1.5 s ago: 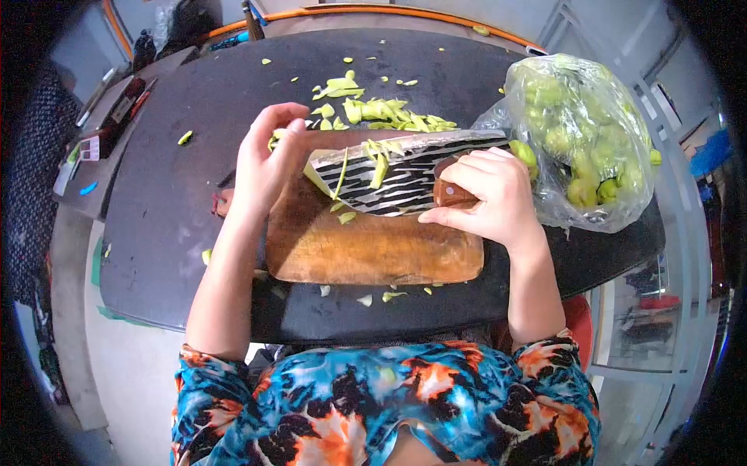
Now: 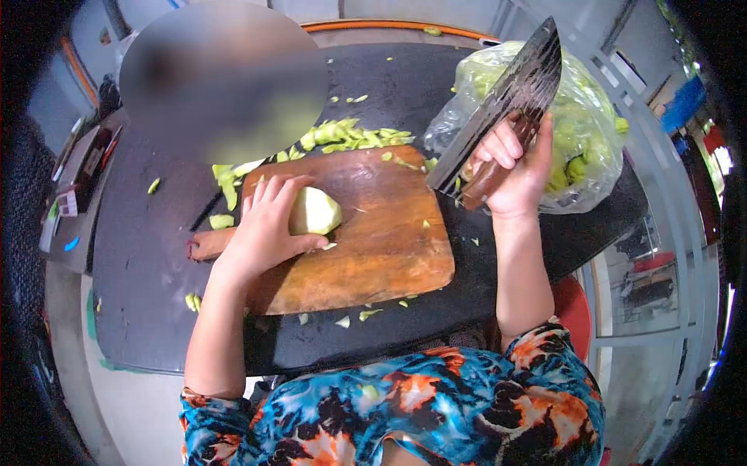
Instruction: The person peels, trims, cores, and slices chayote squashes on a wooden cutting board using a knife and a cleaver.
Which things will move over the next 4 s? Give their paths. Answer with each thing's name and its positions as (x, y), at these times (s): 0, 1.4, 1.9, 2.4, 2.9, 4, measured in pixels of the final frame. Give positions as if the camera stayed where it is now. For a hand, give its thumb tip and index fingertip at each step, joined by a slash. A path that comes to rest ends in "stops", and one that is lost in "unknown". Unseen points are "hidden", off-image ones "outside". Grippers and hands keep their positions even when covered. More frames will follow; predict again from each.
striped cleaver with wooden handle: (504, 103) (395, 152) (347, 200) (343, 215) (358, 227) (359, 218)
peeled pale chayote: (313, 211) (260, 171) (259, 165) (269, 176) (289, 181) (295, 196)
left hand: (320, 244)/(308, 179) (246, 167)/(257, 157) (267, 174)/(270, 161) (227, 162)/(270, 154) (252, 166)/(281, 161) (270, 170)/(303, 188)
right hand: (554, 118)/(523, 121) (441, 161)/(411, 141) (380, 188)/(365, 168) (367, 199)/(354, 176) (386, 204)/(382, 205) (366, 182)/(376, 186)

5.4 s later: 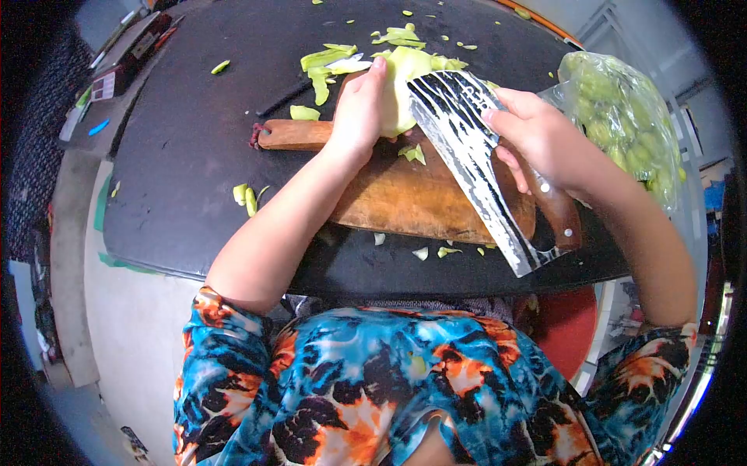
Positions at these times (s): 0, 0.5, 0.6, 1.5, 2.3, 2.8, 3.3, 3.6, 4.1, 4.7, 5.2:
striped cleaver with wooden handle: (473, 157) (483, 166) (494, 173) (437, 185) (438, 180) (425, 163) (473, 160) (470, 191) (481, 153) (486, 120) (506, 129)
peeled pale chayote: (403, 89) (412, 91) (423, 93) (393, 75) (388, 76) (382, 63) (320, 41) (470, 72) (552, 103) (549, 113) (549, 118)
left hand: (378, 60)/(405, 83) (387, 59)/(417, 86) (398, 63)/(421, 88) (359, 59)/(389, 62) (357, 56)/(402, 53) (345, 61)/(386, 57) (285, 37)/(317, 35) (458, 66)/(448, 56) (490, 205)/(479, 168) (455, 104)/(446, 81) (480, 105)/(467, 90)
right hand: (488, 114)/(498, 138) (493, 108)/(496, 137) (504, 112)/(505, 139) (460, 128)/(455, 151) (463, 128)/(458, 155) (446, 129)/(432, 150) (508, 121)/(483, 119) (507, 112)/(486, 97) (578, 100)/(546, 88) (575, 105)/(544, 99) (575, 105)/(546, 103)

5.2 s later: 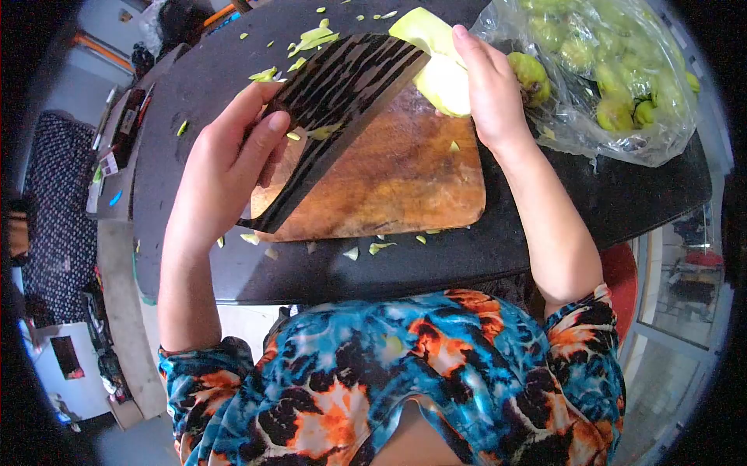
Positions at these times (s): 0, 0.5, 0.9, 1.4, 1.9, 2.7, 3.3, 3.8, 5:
striped cleaver with wooden handle: (333, 116) (332, 131) (322, 136) (331, 138) (342, 149) (363, 130) (401, 146) (326, 140) (290, 138)
peeled pale chayote: (437, 62) (430, 82) (428, 83) (425, 73) (431, 64) (453, 63) (471, 64) (494, 43) (410, 76)
left hand: (282, 115)/(286, 99) (282, 114)/(289, 102) (270, 113)/(285, 99) (285, 112)/(302, 99) (303, 121)/(329, 121) (324, 99)/(343, 111) (365, 114)/(376, 136) (290, 124)/(300, 148) (417, 136)/(407, 96)
right hand: (460, 30)/(432, 46) (434, 43)/(416, 61) (423, 52)/(415, 61) (437, 40)/(424, 56) (460, 36)/(435, 53) (456, 25)/(438, 33) (490, 31)/(468, 33) (521, 22)/(496, 19) (433, 54)/(404, 51)

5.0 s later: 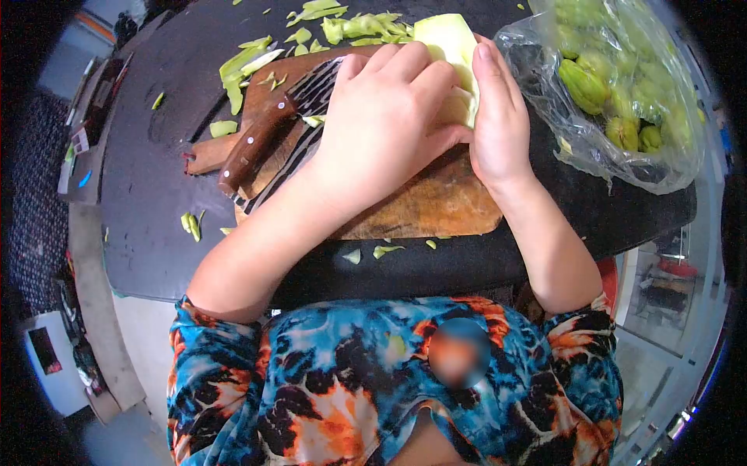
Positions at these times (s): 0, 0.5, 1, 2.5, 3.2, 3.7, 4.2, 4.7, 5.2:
striped cleaver with wooden handle: (292, 122) (292, 122) (292, 122) (352, 125) (392, 73) (398, 72) (408, 115) (354, 84) (434, 99)
peeled pale chayote: (452, 64) (432, 66) (445, 77) (484, 59) (483, 60) (474, 59) (480, 59) (508, 50) (585, 185)
white chayote core piece: hidden (449, 143) (461, 133) (343, 34) stops
small pale chayote scrap: hidden hidden hidden hidden (467, 99) (467, 107) (482, 120) (441, 110) (441, 110)
left hand: (448, 133)/(447, 85) (448, 131)/(447, 110) (455, 151)/(458, 126) (289, 169)/(268, 129) (319, 88)/(326, 46) (316, 77)/(337, 29) (314, 152)/(367, 114) (312, 122)/(325, 78) (506, 149)/(511, 112)
right hand: (486, 45)/(447, 35) (463, 50)/(436, 53) (471, 48)/(445, 44) (510, 24)/(482, 24) (517, 28)/(480, 40) (504, 27)/(467, 38) (513, 22)/(482, 27) (547, 31)/(517, 21) (590, 176)/(583, 146)

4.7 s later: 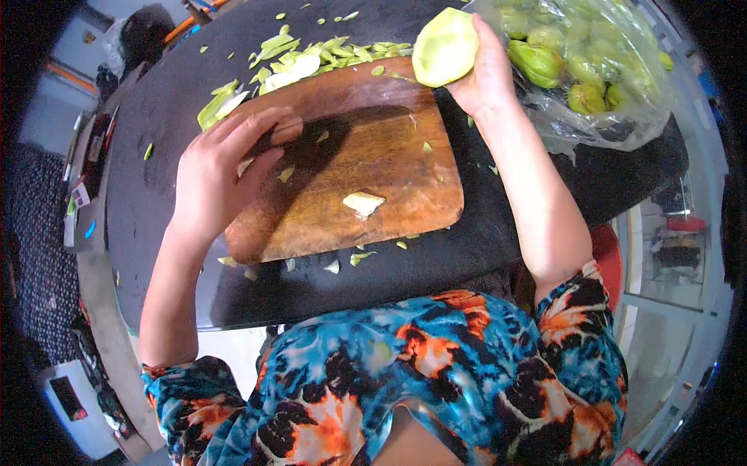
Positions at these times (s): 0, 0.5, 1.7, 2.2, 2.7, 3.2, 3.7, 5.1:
striped cleaver with wooden handle: (298, 116) (374, 118) (289, 128) (257, 117) (260, 128) (257, 125) (227, 100) (243, 135)
peeled pale chayote: (445, 48) (537, 158) hidden hidden hidden hidden hidden hidden
green chayote with brownish end: (535, 63) (535, 63) (535, 63) (535, 63) (528, 53) (544, 35) (489, 43) (458, 136)
left hand: (271, 156)/(273, 116) (446, 142)/(446, 106) (244, 154)/(230, 125) (192, 132)/(201, 136) (212, 131)/(227, 133) (210, 135)/(229, 128) (189, 136)/(213, 125) (250, 170)/(241, 139)
right hand: (477, 18)/(448, 17) (539, 147)/(526, 120) (355, 244)/(328, 230) (443, 121)/(440, 111) (521, 75)/(530, 40) (570, 33)/(503, 12) (513, 39)/(464, 25) (463, 189)/(453, 116)

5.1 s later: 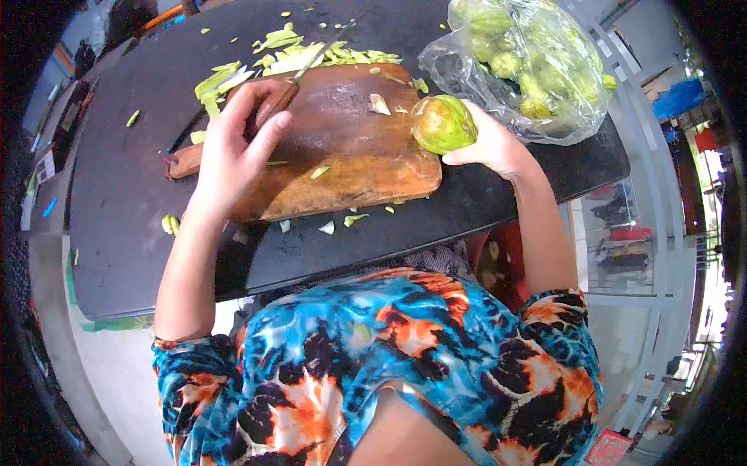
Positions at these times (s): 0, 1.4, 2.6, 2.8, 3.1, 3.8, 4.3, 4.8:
striped cleaver with wooden handle: (298, 77) (388, 111) (313, 71) (308, 70) (365, 77) (390, 114) (381, 107) (379, 116)
green chayote with brownish end: (444, 123) (365, 67) (371, 97) (369, 99) (373, 61) (367, 84) stops
left hand: (284, 115)/(277, 89) (358, 175)/(349, 134) (276, 102)/(285, 111) (260, 95)/(280, 116) (298, 143)/(296, 131) (354, 178)/(335, 148) (344, 158)/(329, 144) (330, 167)/(319, 156)
right hand: (448, 162)/(440, 109) (415, 47)/(360, 63) (401, 57)/(358, 74) (406, 55)/(346, 79) (424, 53)/(362, 59) (412, 69)/(361, 70) (406, 71)/(367, 72) (405, 57)/(345, 64)

